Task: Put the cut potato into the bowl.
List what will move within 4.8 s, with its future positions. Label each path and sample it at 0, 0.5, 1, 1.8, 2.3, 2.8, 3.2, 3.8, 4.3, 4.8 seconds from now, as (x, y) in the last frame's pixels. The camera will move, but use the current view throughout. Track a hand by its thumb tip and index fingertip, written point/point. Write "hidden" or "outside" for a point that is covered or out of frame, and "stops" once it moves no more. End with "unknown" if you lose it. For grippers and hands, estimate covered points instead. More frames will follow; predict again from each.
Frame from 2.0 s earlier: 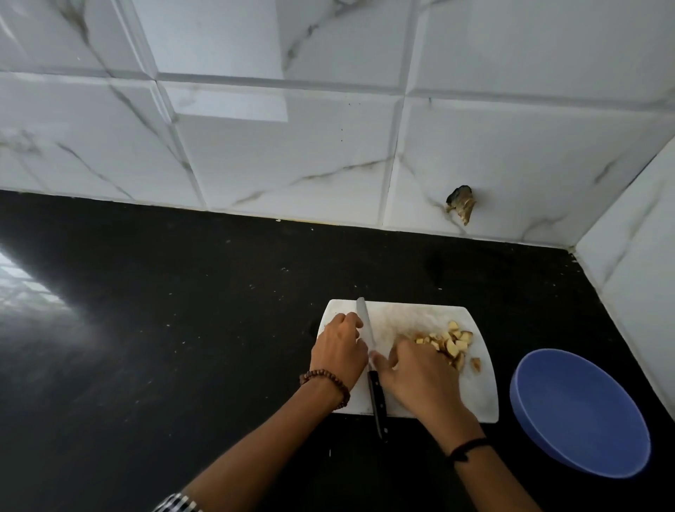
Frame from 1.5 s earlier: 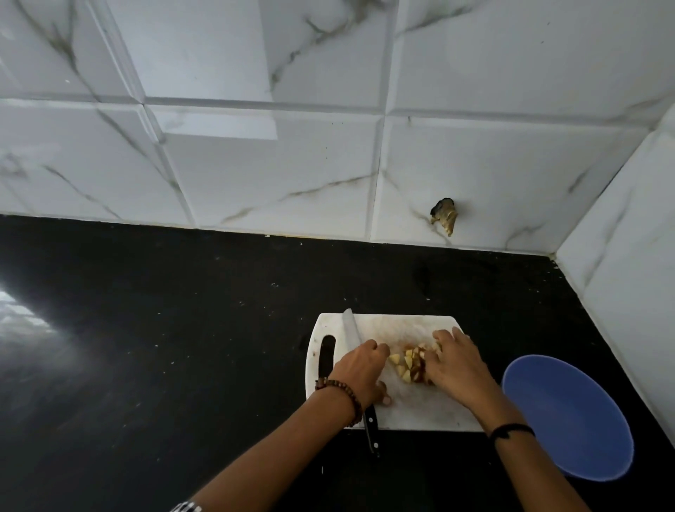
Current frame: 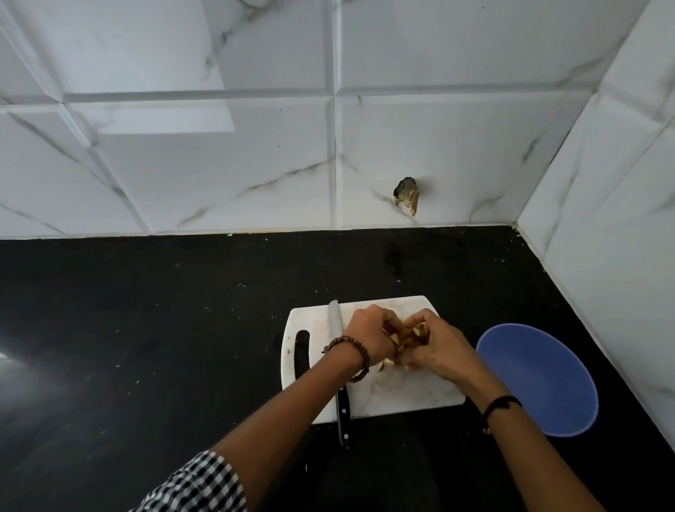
handful of cut potato pieces: (409, 337) (468, 328) (530, 394) (523, 392) stops
handful of cut potato pieces: (386, 364) (386, 364) (386, 364) (386, 364) (394, 339) (400, 337) (413, 328) (555, 372) hidden hidden
left hand: (398, 353)/(406, 333) (450, 339)/(459, 320) (522, 379)/(520, 370) (379, 375)/(375, 326) (380, 364)/(381, 319) (389, 352)/(392, 333) (404, 337)/(405, 321) (521, 366)/(512, 356) (481, 343)/(485, 333) (380, 367)/(378, 327)
right hand: (398, 361)/(401, 330) (451, 355)/(457, 321) (524, 394)/(530, 376) (414, 358)/(418, 327) (398, 361)/(415, 303) (387, 356)/(395, 328) (399, 347)/(406, 325) (516, 384)/(519, 361) (491, 348)/(489, 330) (402, 343)/(395, 314)

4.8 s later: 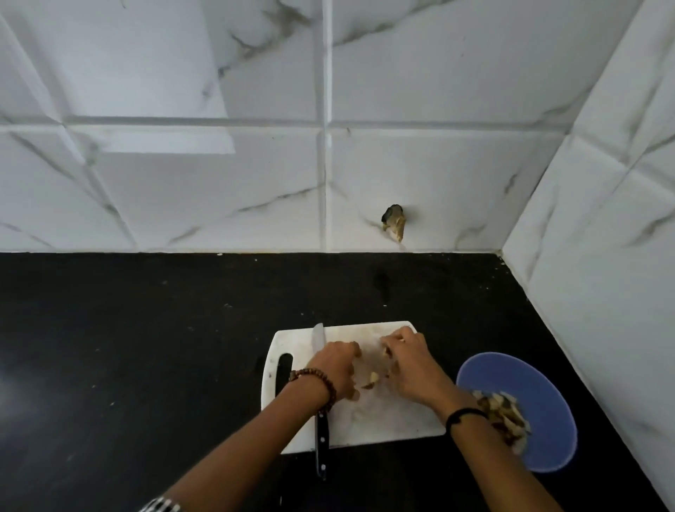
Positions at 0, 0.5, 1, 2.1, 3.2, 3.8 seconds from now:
few small potato pieces: (372, 379) (376, 373) (371, 370) (499, 388) hidden hidden
left hand: (360, 393)/(360, 351) (368, 378)/(372, 359) (363, 372)/(375, 361) (492, 385)/(495, 380) (344, 362)/(350, 354) (357, 363)/(361, 356)
right hand: (383, 369)/(378, 339) (375, 372)/(373, 357) (368, 375)/(373, 358) (497, 385)/(497, 378) (369, 378)/(365, 362) (368, 369)/(373, 359)

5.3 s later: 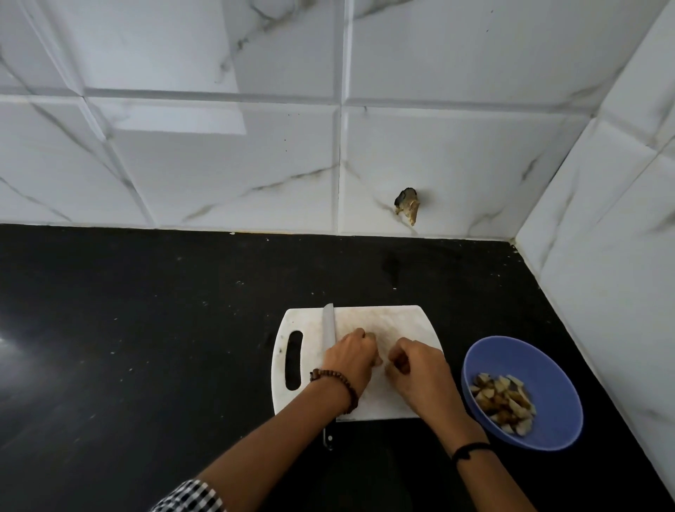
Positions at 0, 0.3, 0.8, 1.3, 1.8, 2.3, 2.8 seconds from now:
black-handled knife: (329, 343) (329, 343) (329, 343) (329, 343) (337, 375) (373, 376) (417, 399)
left hand: (376, 350)/(375, 346) (432, 331)/(435, 329) (497, 368)/(498, 364) (367, 335)/(371, 329) (327, 353)/(330, 345) (348, 356)/(355, 351) (358, 371)/(367, 367)
right hand: (386, 358)/(386, 353) (438, 338)/(440, 332) (506, 371)/(507, 369) (367, 358)/(370, 346) (329, 367)/(347, 358) (364, 373)/(375, 371) (408, 380)/(419, 390)

